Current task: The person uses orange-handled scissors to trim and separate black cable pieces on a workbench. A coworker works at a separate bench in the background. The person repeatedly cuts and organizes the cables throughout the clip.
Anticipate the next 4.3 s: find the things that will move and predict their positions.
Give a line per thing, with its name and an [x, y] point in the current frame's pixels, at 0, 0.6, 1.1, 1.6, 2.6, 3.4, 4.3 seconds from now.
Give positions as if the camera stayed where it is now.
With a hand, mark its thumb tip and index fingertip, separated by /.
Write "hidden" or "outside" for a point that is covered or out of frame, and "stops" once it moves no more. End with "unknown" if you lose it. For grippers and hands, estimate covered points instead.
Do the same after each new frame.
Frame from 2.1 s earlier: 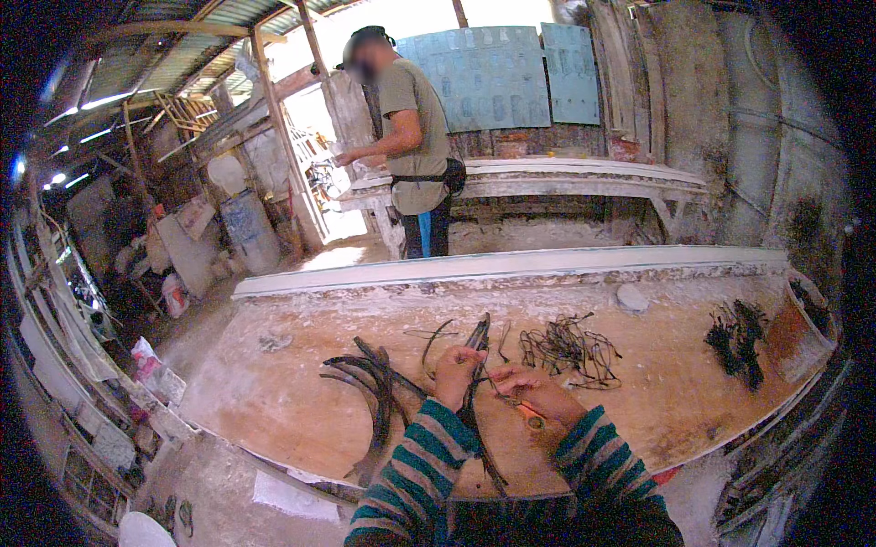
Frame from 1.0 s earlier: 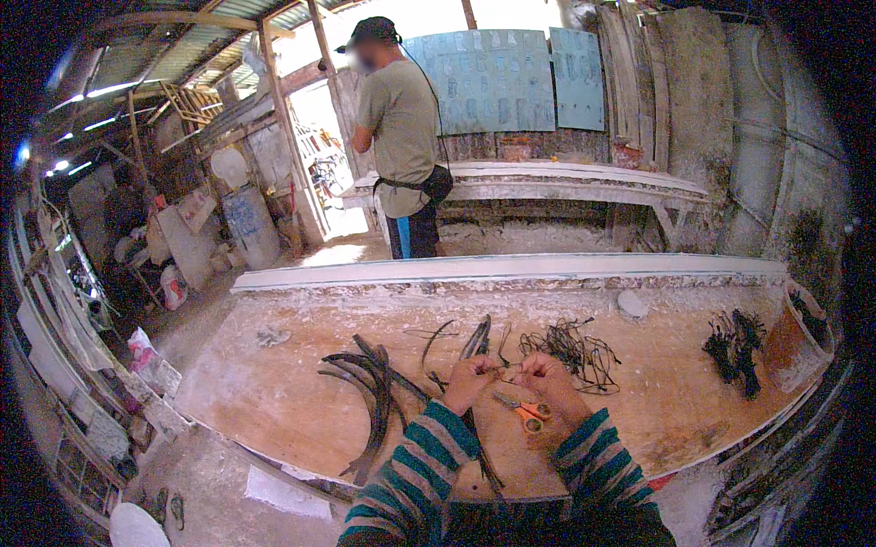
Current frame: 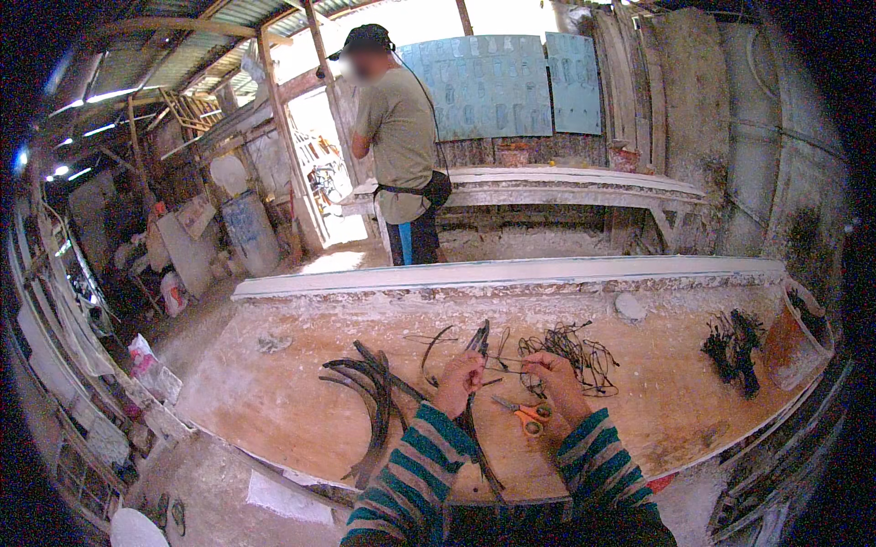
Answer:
thin black cable piece: [504, 362] [485, 380] [477, 383] [481, 383] [481, 383] [481, 383] hidden
left hand: [480, 361]/[480, 362] [460, 349]/[460, 353] [455, 349]/[457, 351] [452, 348]/[453, 351] [459, 377]/[449, 381] [466, 375]/[461, 373] [468, 358]/[467, 353]
right hand: [527, 366]/[525, 366] [509, 385]/[509, 387] [497, 393]/[502, 397] [503, 391]/[506, 391] [557, 353]/[560, 342] [539, 369]/[539, 361] [556, 344]/[541, 345]

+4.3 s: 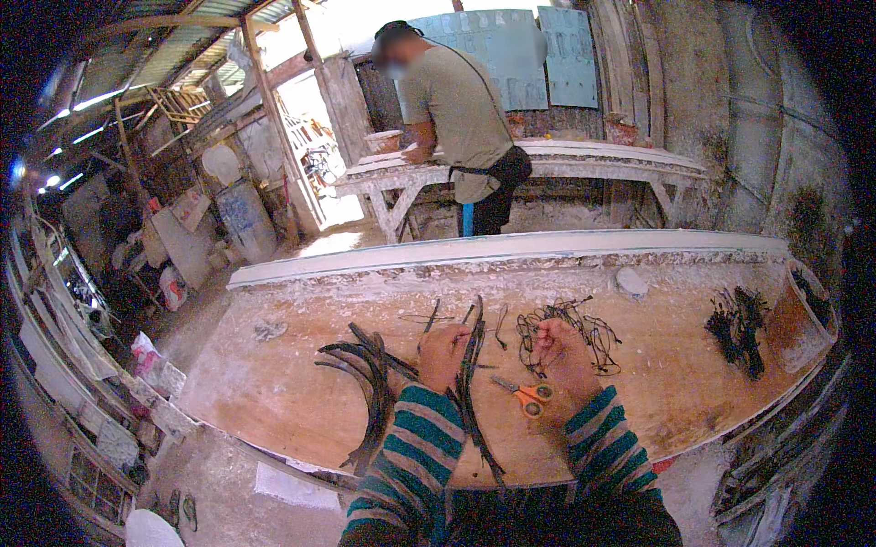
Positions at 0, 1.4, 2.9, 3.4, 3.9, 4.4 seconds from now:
long black cable piece: [468, 317] [499, 274] [494, 327] [479, 322] [455, 327] [457, 324]
left hand: [466, 337]/[465, 331] [490, 344]/[488, 342] [508, 355]/[504, 355] [498, 345]/[498, 352] [495, 344]/[497, 345] [494, 340]/[494, 344]
right hand: [557, 321]/[541, 322] [521, 346]/[517, 340] [508, 359]/[514, 357] [507, 363]/[512, 361] [508, 358]/[512, 354] [511, 357]/[512, 351]

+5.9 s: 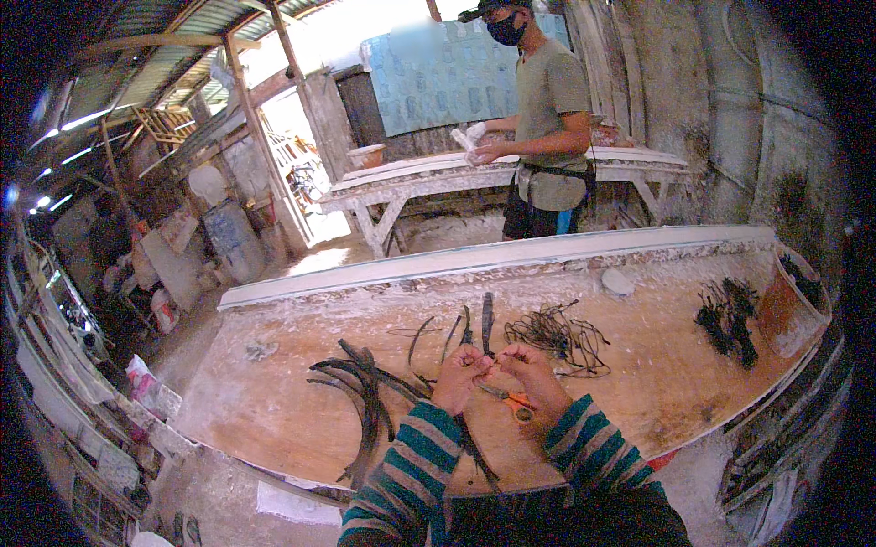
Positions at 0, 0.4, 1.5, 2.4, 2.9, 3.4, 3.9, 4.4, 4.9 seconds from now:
long black cable piece: [487, 323] [499, 341] [493, 361] [497, 363] [493, 360] stops
left hand: [485, 357]/[480, 357] [486, 359]/[488, 360] [489, 367]/[489, 362] [496, 372]/[496, 368] [492, 366]/[490, 361] [496, 368]/[493, 361] [492, 364]/[488, 360] [490, 359]/[492, 356] [491, 360]/[492, 352]

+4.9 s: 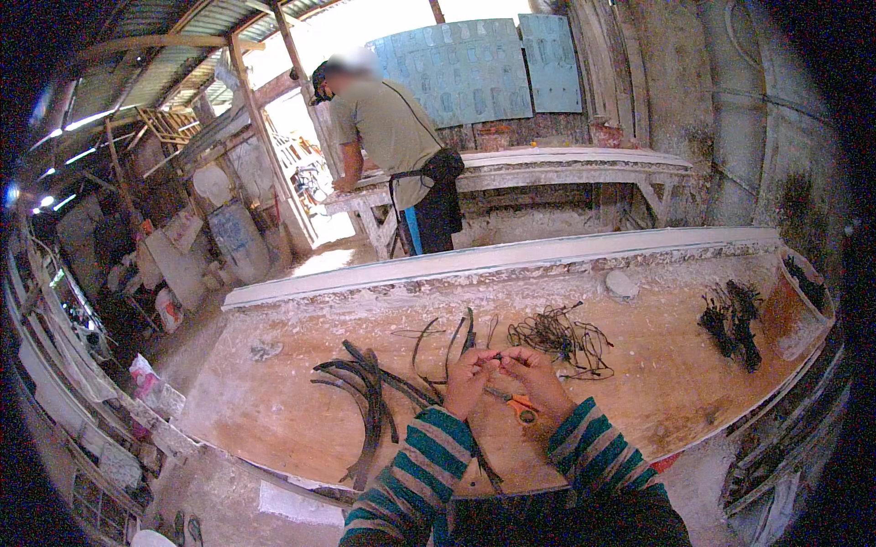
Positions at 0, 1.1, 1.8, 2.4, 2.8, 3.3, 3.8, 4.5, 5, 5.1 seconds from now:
long black cable piece: [498, 357] [488, 362] [505, 368] [503, 358] [479, 358] [508, 366] [502, 348] [489, 356] [509, 364] [507, 353]
left hand: [495, 361]/[496, 353] [480, 354]/[478, 356] [501, 373]/[495, 348] [480, 360]/[481, 345] [461, 349]/[464, 347] [500, 381]/[495, 378] [479, 355]/[476, 354] [478, 360]/[476, 357] [499, 381]/[487, 380] [490, 364]/[478, 366]
right hand: [504, 360]/[498, 359] [502, 367]/[500, 362] [498, 362]/[498, 360] [525, 342]/[522, 343] [507, 372]/[497, 369] [523, 354]/[526, 339] [530, 345]/[530, 343] [503, 382]/[509, 377] [528, 341]/[524, 332] [528, 344]/[526, 337]

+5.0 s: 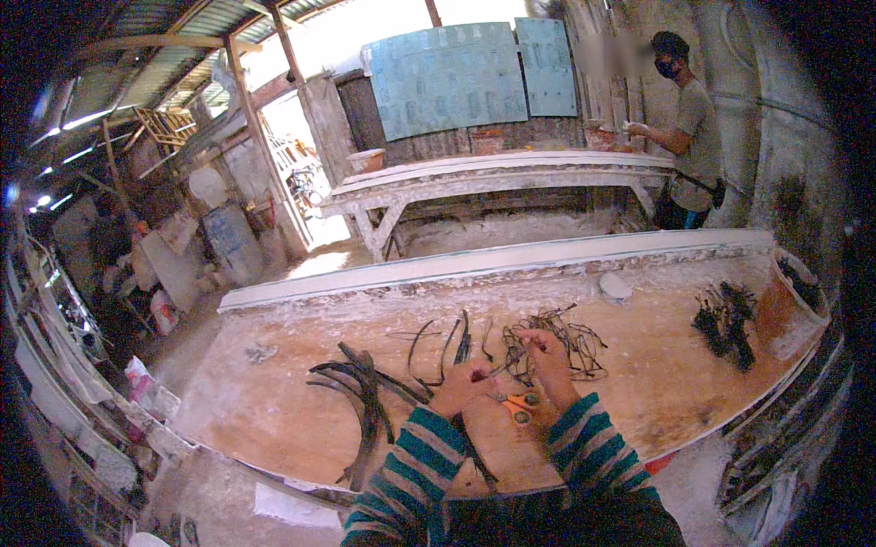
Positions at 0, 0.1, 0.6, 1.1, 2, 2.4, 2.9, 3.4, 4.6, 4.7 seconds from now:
long black cable piece: [505, 365] [503, 355] [461, 376] [485, 362] [465, 373] [477, 368] [509, 367] [465, 375] [507, 363] [507, 362]
left hand: [496, 382]/[484, 381] [486, 366]/[475, 367] [448, 350]/[446, 350] [476, 366]/[475, 362] [454, 350]/[453, 350] [465, 358]/[464, 358] [502, 387]/[501, 385] [454, 348]/[453, 349] [495, 373]/[491, 376] [488, 368]/[483, 371]
right hand: [524, 343]/[520, 334] [524, 345]/[522, 338] [485, 400]/[481, 398] [497, 379]/[506, 377] [485, 392]/[481, 390] [486, 392]/[489, 389] [531, 346]/[528, 337] [482, 400]/[478, 396] [527, 348]/[528, 342] [526, 350]/[526, 345]

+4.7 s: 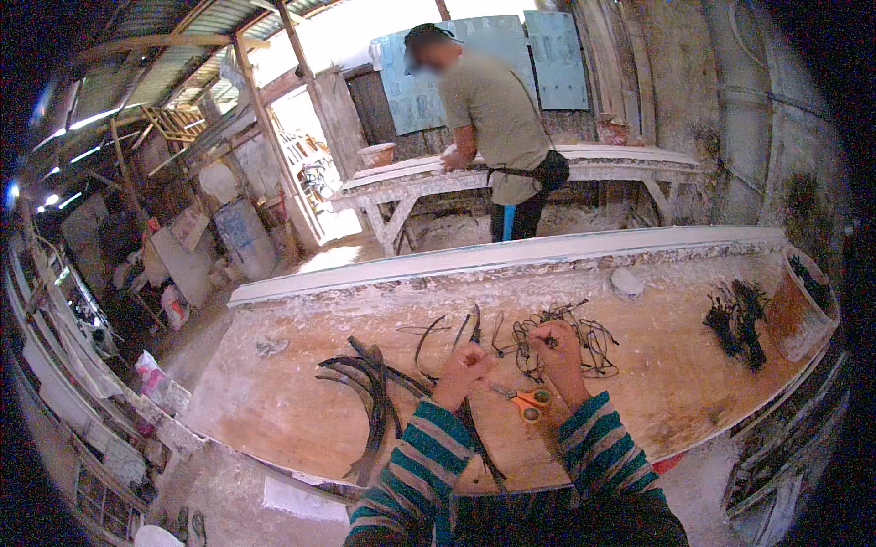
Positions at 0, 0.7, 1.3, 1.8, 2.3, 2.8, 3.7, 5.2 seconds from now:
long black cable piece: [513, 354] [477, 366] [525, 364] [489, 347] [473, 367] [542, 373] [519, 361] [529, 359]
left hand: [494, 360]/[490, 363] [473, 346]/[468, 350] [518, 386]/[516, 383] [470, 350]/[467, 350] [465, 349]/[466, 350] [520, 406]/[520, 406] [510, 383]/[504, 380] [522, 382]/[521, 377]
right hand: [532, 342]/[533, 337] [489, 394]/[488, 388] [535, 340]/[538, 334] [512, 353]/[515, 350] [481, 396]/[481, 391] [554, 328]/[558, 327] [537, 341]/[532, 332] [538, 338]/[540, 337]

